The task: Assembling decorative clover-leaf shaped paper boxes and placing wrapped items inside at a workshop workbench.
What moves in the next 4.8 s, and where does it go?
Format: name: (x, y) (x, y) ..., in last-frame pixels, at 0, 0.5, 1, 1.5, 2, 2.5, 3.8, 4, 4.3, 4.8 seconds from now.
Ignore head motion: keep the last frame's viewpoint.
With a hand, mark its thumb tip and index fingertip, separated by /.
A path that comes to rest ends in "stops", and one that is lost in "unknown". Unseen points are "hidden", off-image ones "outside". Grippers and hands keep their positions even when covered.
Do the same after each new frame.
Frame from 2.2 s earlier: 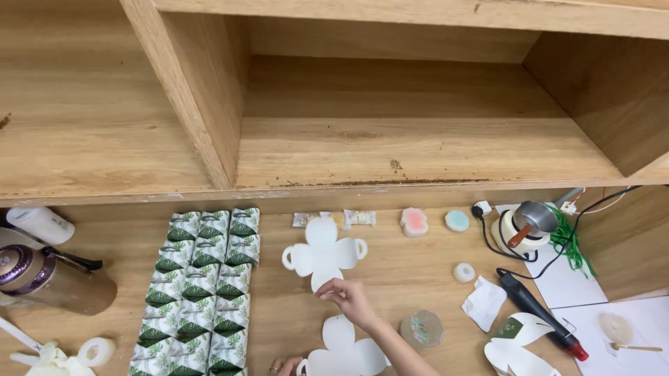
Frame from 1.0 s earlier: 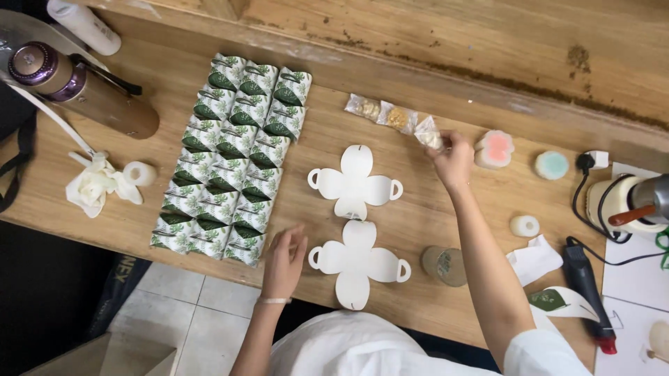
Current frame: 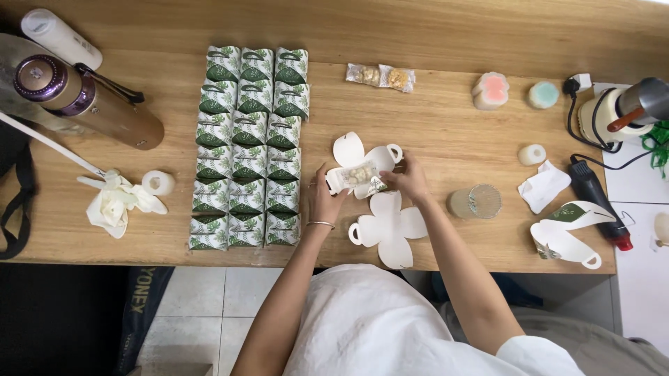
leaf-print clover paper box: (363, 172) (359, 172) (352, 167) (356, 167) (351, 175) (354, 179) (358, 179) (360, 177) (361, 176) (349, 174)
left hand: (346, 188)/(327, 165) (347, 188)/(327, 163) (354, 182)/(351, 172) (356, 176)/(356, 175) (330, 171)/(327, 161) (355, 183)/(353, 176) (351, 177)/(345, 172) (353, 176)/(348, 172) (354, 177)/(354, 172) (338, 180)/(335, 177)
right hand: (382, 170)/(393, 152) (371, 172)/(378, 157) (358, 180)/(358, 174) (359, 181)/(360, 173) (361, 171)/(359, 170) (364, 179)/(364, 177) (376, 181)/(388, 160) (375, 180)/(378, 163) (364, 181)/(366, 169) (350, 169)/(349, 164)

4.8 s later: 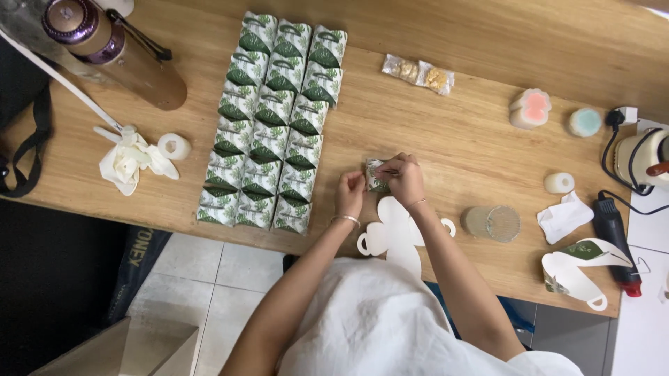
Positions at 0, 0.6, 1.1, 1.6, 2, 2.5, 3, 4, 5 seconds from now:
leaf-print clover paper box: (377, 174) (358, 53) (365, 66) stops
leaf-print clover paper box: (400, 234) (400, 234) (400, 234) (400, 234) (400, 234) (400, 229) (397, 225) (393, 219) (415, 215)
wrapped golden snack: (436, 79) (436, 79) (436, 79) (432, 69) (425, 88) (407, 221) (407, 219) hidden (421, 206)
left hand: (364, 178)/(361, 175) (323, 232)/(322, 227) unknown
right hand: (381, 171)/(380, 165) (365, 39)/(358, 35) (450, 83)/(446, 75) (432, 78)/(446, 60) (424, 105)/(438, 90) (414, 237)/(411, 212) (447, 233)/(457, 236) (408, 232)/(416, 222) (440, 230)/(439, 217)

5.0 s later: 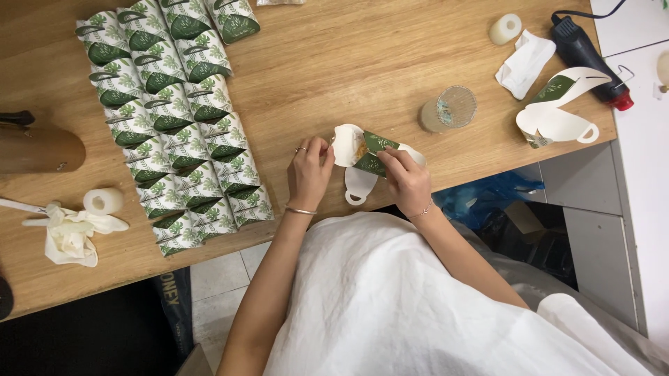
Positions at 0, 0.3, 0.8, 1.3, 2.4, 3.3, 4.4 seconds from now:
leaf-print clover paper box: (371, 153) (373, 154) (369, 161) (367, 171) (355, 198) (306, 204) (298, 204)
left hand: (331, 149)/(324, 150) (330, 154)/(328, 140) (345, 175)/(345, 158) (342, 189)/(342, 170) (346, 203)/(342, 195) (299, 209)/(296, 204) (302, 215)/(287, 187)
right hand: (389, 164)/(380, 153) (399, 157)/(393, 147) (386, 171)/(375, 163) (382, 177)/(377, 174) (356, 194)/(360, 187) (317, 209)/(313, 199) (304, 210)/(298, 206)

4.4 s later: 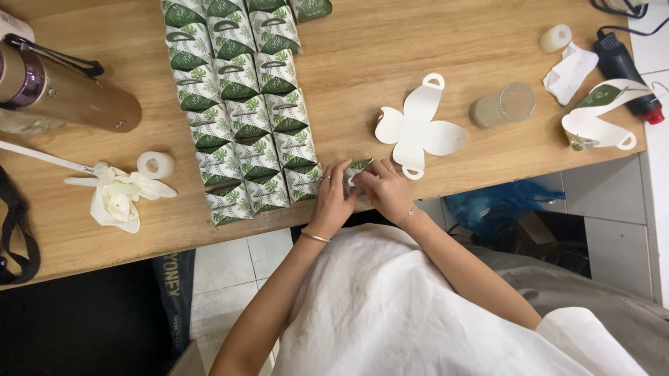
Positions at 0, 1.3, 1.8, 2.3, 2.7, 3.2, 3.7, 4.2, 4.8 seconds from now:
leaf-print clover paper box: (359, 175) (314, 31) (307, 19) stops
leaf-print clover paper box: (416, 131) (416, 131) (416, 131) (416, 131) (416, 131) (400, 131) (407, 144) (412, 143) (417, 137)
wrapped beige snack: hidden outside outside outside (421, 51) (397, 127) (404, 143) (410, 148) hidden
left hand: (357, 190)/(348, 159) (331, 216)/(328, 205) (342, 227)/(340, 216) (356, 225)/(355, 212) (376, 175)/(364, 155) (375, 132)/(370, 130) (389, 128)/(356, 94) (401, 144)/(400, 126) (402, 162)/(407, 136)
right hand: (361, 185)/(357, 179) (327, 14)/(327, 2) (343, 12)/outside (352, 12)/outside (418, 75)/(437, 64) (386, 142)/(408, 140) (427, 177)/(450, 171) (426, 153)/(436, 140) (411, 141)/(418, 138)

